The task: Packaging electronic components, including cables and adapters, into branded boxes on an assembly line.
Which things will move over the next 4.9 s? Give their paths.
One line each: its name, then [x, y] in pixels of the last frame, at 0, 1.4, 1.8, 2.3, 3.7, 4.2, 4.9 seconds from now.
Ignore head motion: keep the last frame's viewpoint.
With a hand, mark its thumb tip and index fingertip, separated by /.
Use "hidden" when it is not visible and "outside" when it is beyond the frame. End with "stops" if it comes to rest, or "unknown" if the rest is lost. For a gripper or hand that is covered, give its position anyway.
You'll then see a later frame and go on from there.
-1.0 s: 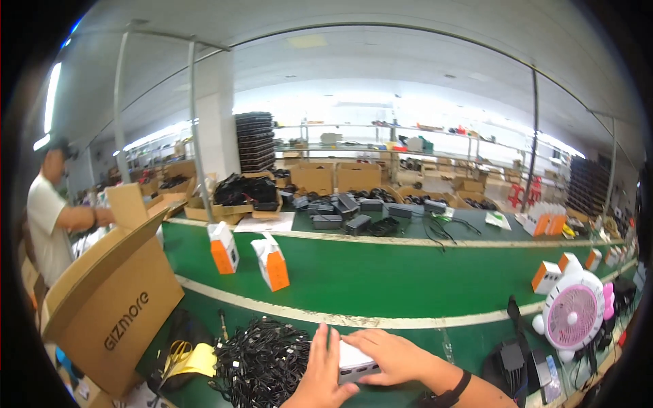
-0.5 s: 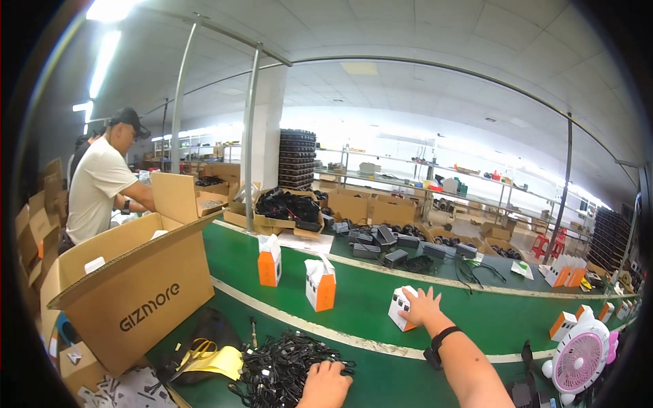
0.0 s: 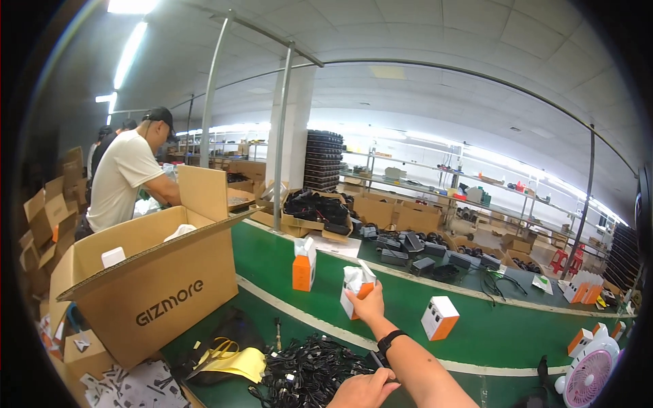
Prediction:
white and orange product box: [358, 294] [435, 376] [428, 377] [417, 374] [405, 392] [391, 370] [411, 356]
coiled black cable: hidden [388, 378] [392, 364] [386, 362] hidden hidden hidden
left hand: [394, 386]/[385, 380] [387, 379]/[387, 364] [384, 366]/[388, 361] [378, 367]/[381, 364] [406, 378]/[413, 364] [371, 370]/[365, 336] [354, 391]/[351, 382]
right hand: [343, 295]/[376, 280] [394, 368]/[416, 334] [396, 371]/[425, 350] [401, 373]/[406, 370] [420, 363]/[419, 352] [380, 380]/[391, 352] [392, 353]/[403, 333]

